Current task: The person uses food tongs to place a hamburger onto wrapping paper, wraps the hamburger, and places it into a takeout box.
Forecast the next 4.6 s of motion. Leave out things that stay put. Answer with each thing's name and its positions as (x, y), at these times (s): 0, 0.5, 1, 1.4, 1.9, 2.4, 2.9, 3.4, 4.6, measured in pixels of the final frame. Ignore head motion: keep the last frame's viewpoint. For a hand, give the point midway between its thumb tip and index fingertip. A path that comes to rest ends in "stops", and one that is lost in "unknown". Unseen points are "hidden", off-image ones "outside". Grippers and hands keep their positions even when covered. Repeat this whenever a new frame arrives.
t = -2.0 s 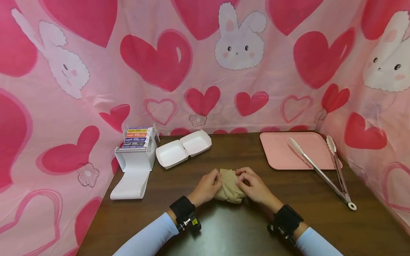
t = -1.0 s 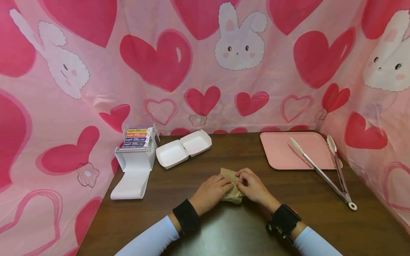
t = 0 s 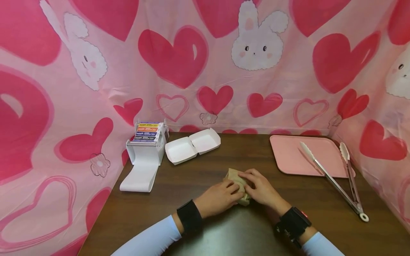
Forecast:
left hand: (239, 200) (239, 200) (238, 197) (159, 162) (135, 167) (130, 162) (126, 172) (123, 176) (125, 147)

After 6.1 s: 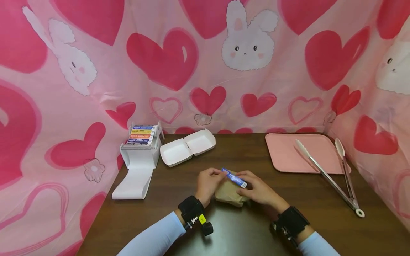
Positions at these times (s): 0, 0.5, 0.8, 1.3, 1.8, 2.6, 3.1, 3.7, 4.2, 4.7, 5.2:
hamburger wrapped in brown paper: (231, 191) (230, 190) (228, 191) (228, 191) (231, 190) (231, 190) (230, 190) (230, 191) (235, 191) (237, 191) (243, 192)
white and green clamshell takeout box: (188, 148) (188, 148) (188, 148) (188, 148) (188, 148) (188, 148) (188, 148) (187, 147) (188, 149) (192, 154) (200, 165)
blue label sticker: (234, 178) (231, 179) (229, 180) (230, 181) (231, 181) (231, 183) (229, 181) (229, 182) (234, 182) (236, 182) (244, 183)
left hand: (224, 174) (222, 178) (219, 181) (222, 177) (224, 185) (225, 189) (224, 187) (190, 158) (185, 162) (192, 169) (201, 183)
right hand: (233, 186) (231, 185) (230, 186) (231, 187) (234, 189) (231, 190) (229, 192) (232, 193) (237, 193) (239, 193) (246, 195)

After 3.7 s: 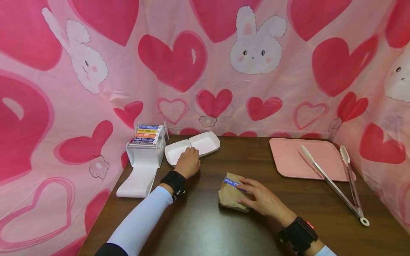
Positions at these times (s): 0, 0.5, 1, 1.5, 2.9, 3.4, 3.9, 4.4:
hamburger wrapped in brown paper: (234, 193) (238, 193) (241, 193) (247, 195) (263, 201) (263, 202) (264, 201) (266, 201)
white and green clamshell takeout box: (192, 147) (192, 150) (197, 155) (204, 165) (211, 186) (216, 191) (222, 194) (225, 196)
blue label sticker: (233, 183) (238, 184) (240, 184) (248, 185) (263, 192) stops
left hand: (194, 158) (189, 163) (196, 170) (205, 184) (188, 188) (197, 180) (204, 180) (209, 183)
right hand: (235, 195) (240, 196) (242, 196) (249, 197) (265, 204) (265, 204) stops

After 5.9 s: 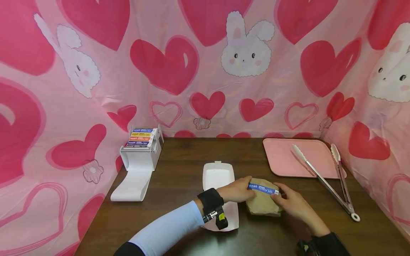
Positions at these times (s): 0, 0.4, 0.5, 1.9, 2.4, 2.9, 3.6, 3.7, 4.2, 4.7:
hamburger wrapped in brown paper: (263, 198) (249, 192) (242, 194) (219, 211) stops
blue label sticker: (263, 189) (247, 183) (240, 185) (219, 201) stops
left hand: (253, 191) (235, 180) (228, 183) (207, 212) (208, 210) (207, 210) (197, 168) (199, 167) (201, 161) (203, 181)
right hand: (271, 191) (256, 184) (249, 186) (226, 209) (224, 209) (228, 215) (230, 172) (229, 171) (229, 165) (228, 183)

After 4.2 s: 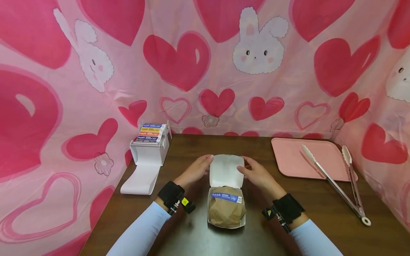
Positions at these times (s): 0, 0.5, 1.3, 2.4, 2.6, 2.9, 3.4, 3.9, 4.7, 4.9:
white and green clamshell takeout box: (226, 189) (227, 191) (227, 202) (229, 196) stops
left hand: (210, 158) (212, 178) (218, 214) (214, 190) (213, 188) (212, 188) (212, 189) (219, 195) stops
right hand: (237, 163) (237, 181) (234, 212) (235, 194) (234, 193) (235, 193) (233, 194) (226, 192) stops

